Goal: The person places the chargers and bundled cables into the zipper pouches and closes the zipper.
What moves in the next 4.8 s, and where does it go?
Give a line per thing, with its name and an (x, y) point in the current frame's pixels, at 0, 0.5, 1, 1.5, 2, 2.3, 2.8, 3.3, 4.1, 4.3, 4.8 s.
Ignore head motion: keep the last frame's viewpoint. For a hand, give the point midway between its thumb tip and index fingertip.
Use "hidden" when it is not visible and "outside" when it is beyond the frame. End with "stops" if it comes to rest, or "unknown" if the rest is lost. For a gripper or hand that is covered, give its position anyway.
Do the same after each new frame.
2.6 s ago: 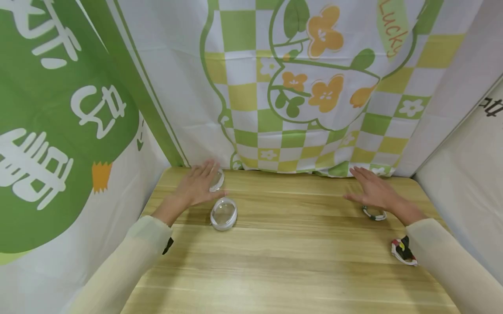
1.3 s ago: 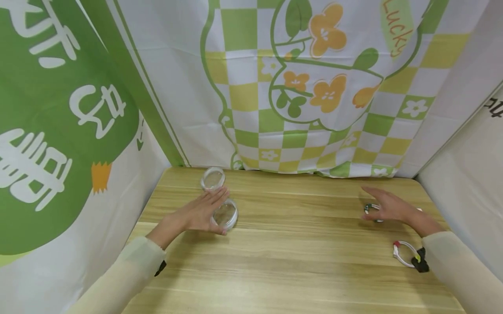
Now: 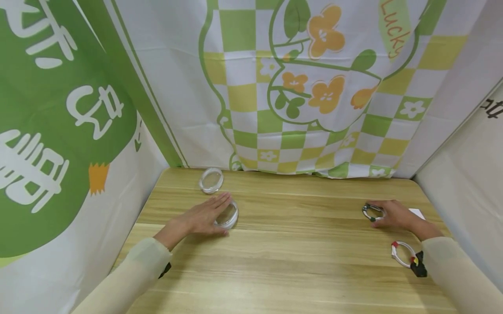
clear round zipper pouch: (228, 215) (232, 213) (240, 207) (244, 205) (248, 203) (250, 203) (251, 201) (251, 202) (249, 204) stops
coiled white cable with dark green ties: (373, 212) (373, 212) (372, 211) (371, 211) (371, 211) (370, 210) (365, 206) (357, 204) (348, 201) (343, 200) (332, 197)
left hand: (223, 213) (228, 209) (234, 204) unknown
right hand: (358, 213) (358, 212) (357, 211) (356, 211) (356, 211) (356, 210) (351, 206) (344, 203) (334, 200) (330, 199) (319, 196)

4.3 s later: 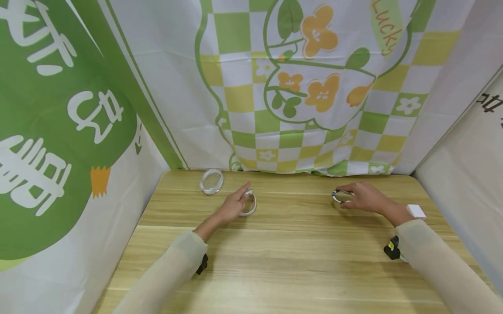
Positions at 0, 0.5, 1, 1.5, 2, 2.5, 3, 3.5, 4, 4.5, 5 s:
coiled white cable with dark green ties: (342, 197) (331, 194) (317, 192) (304, 190) (292, 189) (283, 190) (271, 191) (260, 192) (252, 194) (249, 196) (247, 197)
left hand: (243, 187) (243, 190) (238, 187) (235, 186) (232, 186) stops
right hand: (329, 197) (318, 194) (304, 192) (292, 190) (280, 189) (272, 190) (261, 191) (251, 193) (243, 195) (240, 196) (237, 197)

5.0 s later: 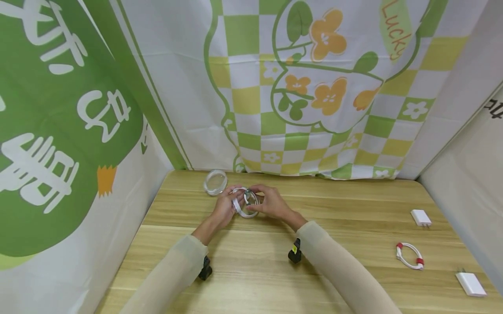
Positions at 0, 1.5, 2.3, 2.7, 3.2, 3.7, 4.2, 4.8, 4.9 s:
right hand: (241, 198) (238, 202) (239, 199) (243, 199) (246, 200) (250, 198) (258, 197) (268, 196) (269, 197)

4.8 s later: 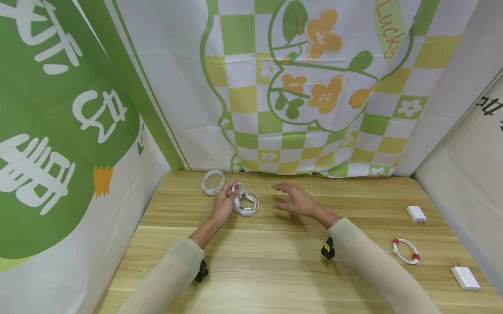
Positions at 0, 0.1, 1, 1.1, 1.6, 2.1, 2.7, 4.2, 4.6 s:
right hand: (266, 195) (267, 195) (284, 197) (286, 197) (300, 196) (315, 194) (333, 193) (379, 201) (387, 204)

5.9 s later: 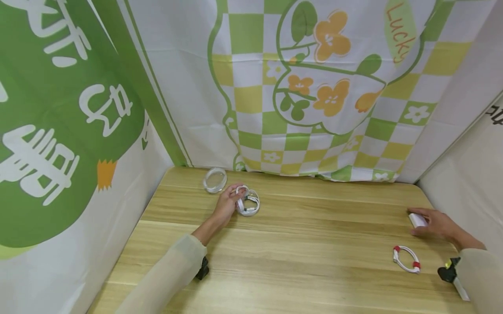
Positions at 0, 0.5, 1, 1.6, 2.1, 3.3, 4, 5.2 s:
small white charger: (417, 221) (416, 221) (416, 220) (414, 218) (408, 214) (383, 206) (367, 204) (341, 202)
right hand: (399, 219) (400, 220) (400, 219) (397, 219) (392, 214) (368, 205) (352, 203) (327, 201)

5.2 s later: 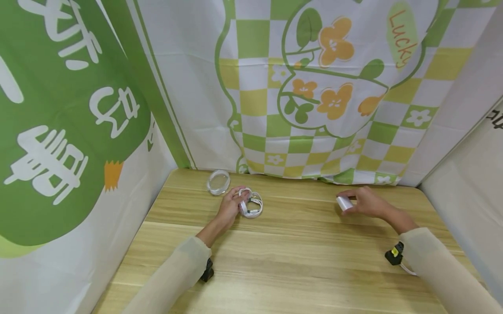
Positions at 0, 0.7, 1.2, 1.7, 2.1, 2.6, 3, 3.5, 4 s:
small white charger: (345, 203) (329, 205) (319, 205) (310, 206) (303, 205) (293, 205) (286, 205) (279, 204) (270, 202)
right hand: (330, 204) (316, 205) (306, 206) (297, 206) (290, 206) (281, 205) (274, 205) (267, 204) (259, 202)

